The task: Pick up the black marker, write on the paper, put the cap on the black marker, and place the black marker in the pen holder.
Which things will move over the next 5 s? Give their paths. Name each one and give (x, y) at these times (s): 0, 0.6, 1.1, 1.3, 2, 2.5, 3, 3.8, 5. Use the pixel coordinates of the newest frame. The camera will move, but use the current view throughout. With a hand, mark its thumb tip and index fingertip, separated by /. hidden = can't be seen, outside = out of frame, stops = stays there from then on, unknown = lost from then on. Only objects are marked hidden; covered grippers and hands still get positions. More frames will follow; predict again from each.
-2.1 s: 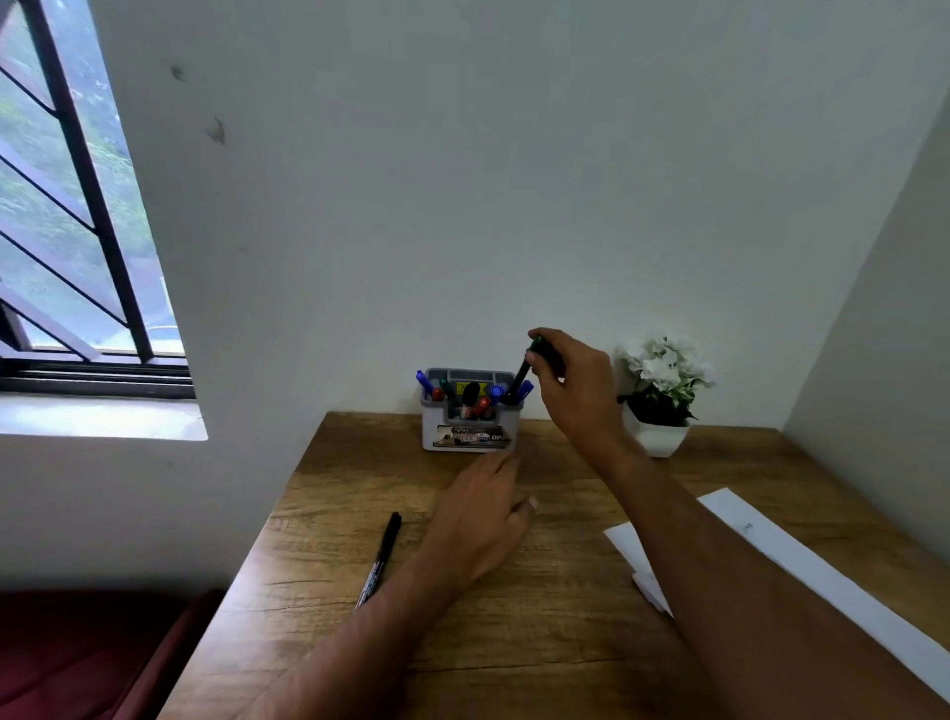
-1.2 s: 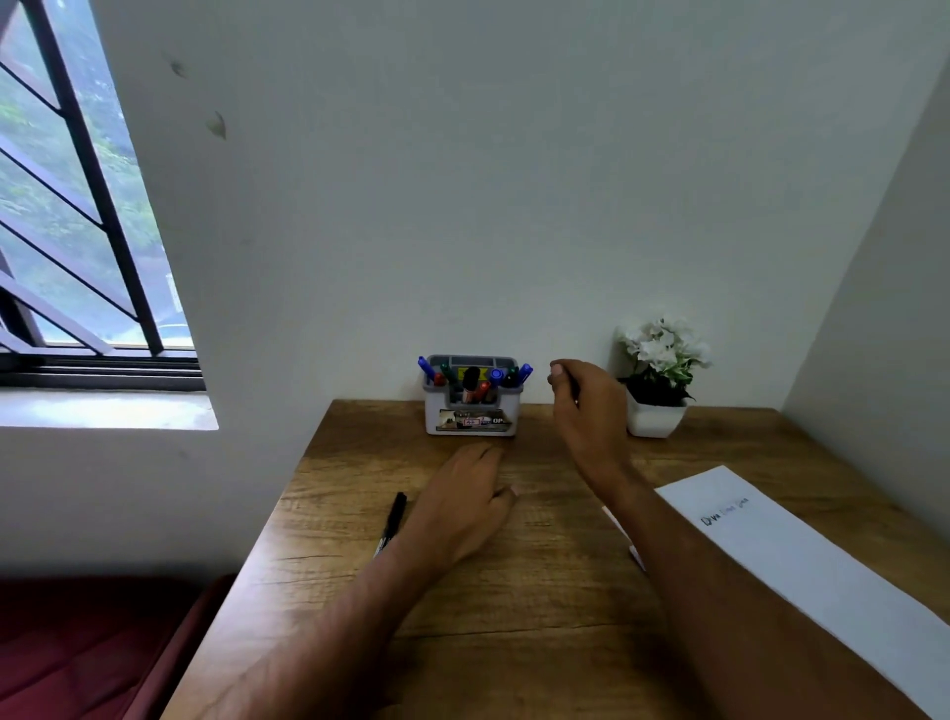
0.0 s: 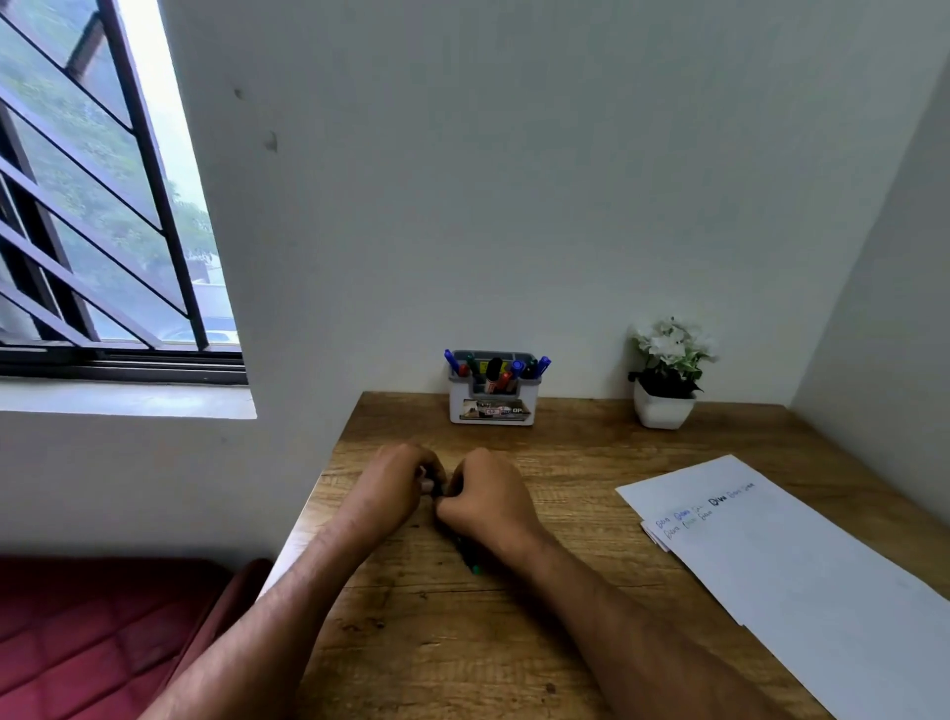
black marker with teal end: (459, 540) (502, 481) (537, 484) (556, 481) (659, 458) (819, 474) (798, 492) stops
black marker cap: hidden (475, 471) (490, 474) stops
left hand: (427, 476)/(447, 480) (478, 476)/(496, 473) (494, 471)/(510, 475) (500, 472)/(514, 473) (590, 467)/(593, 448) (703, 543)/(699, 492) stops
right hand: (440, 504)/(448, 504) (482, 477)/(489, 492) (514, 484)/(528, 500) (539, 479)/(550, 486) (651, 447)/(630, 425) (763, 474)/(763, 480) (735, 501)/(733, 499) (727, 502)/(732, 507) (739, 500)/(746, 510)

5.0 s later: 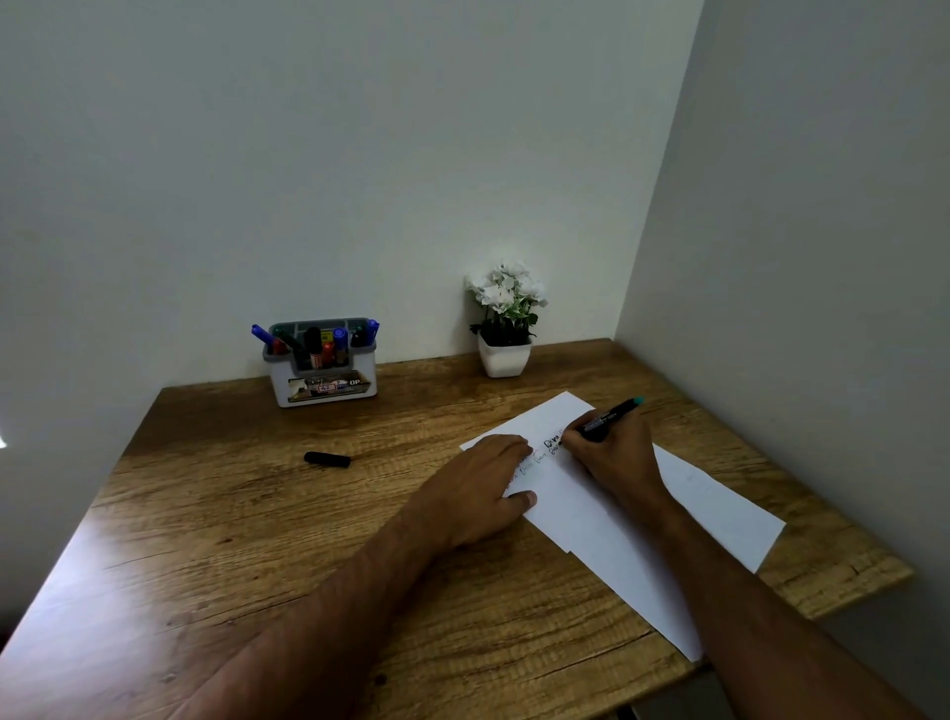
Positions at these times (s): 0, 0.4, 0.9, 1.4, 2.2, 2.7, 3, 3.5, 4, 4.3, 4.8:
black marker with teal end: (603, 422) (606, 418) (559, 398) (441, 411) (424, 425) (421, 419) (418, 420) (424, 412) (375, 426) (363, 400) (296, 282)
black marker cap: (328, 459) (328, 459) (328, 459) (334, 459) (343, 450) (347, 431) (365, 425) (382, 426) (358, 393) (358, 359) (326, 253)
left hand: (535, 486)/(529, 435) (536, 487)/(530, 435) (486, 455)/(480, 412) (324, 464)/(332, 432) (341, 451)/(349, 444) (343, 435)/(357, 426) (361, 430)/(372, 425) (366, 420)/(385, 420) (361, 415)/(347, 376) (353, 381)/(338, 353) (243, 331)/(238, 300)
right hand: (568, 435)/(574, 443) (568, 432)/(574, 437) (520, 403)/(514, 409) (403, 420)/(403, 418) (398, 428)/(389, 421) (394, 417)/(389, 420) (386, 420)/(383, 425) (385, 414)/(386, 422) (377, 426)/(363, 382) (363, 388)/(347, 328) (308, 270)/(313, 246)

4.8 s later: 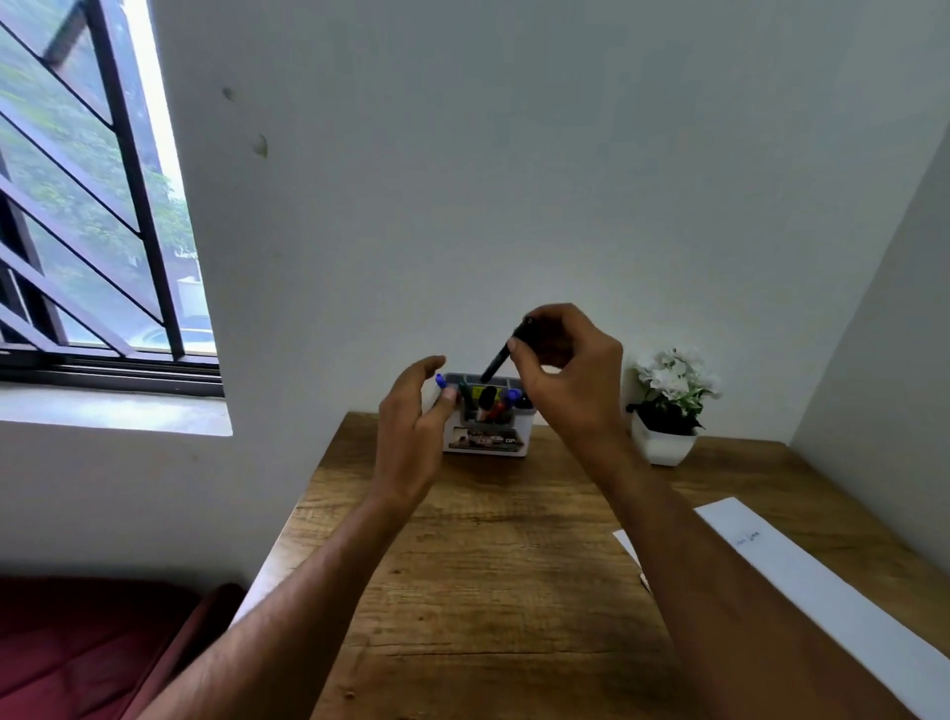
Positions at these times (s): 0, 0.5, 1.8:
black marker with teal end: (505, 352) (461, 364) hidden
black marker cap: (527, 327) (471, 341) hidden
left hand: (447, 385)/(446, 357) (454, 409)/(451, 377) (455, 390)/(434, 351)
right hand: (517, 343)/(526, 323) (468, 351)/(465, 330) (473, 360)/(475, 356)

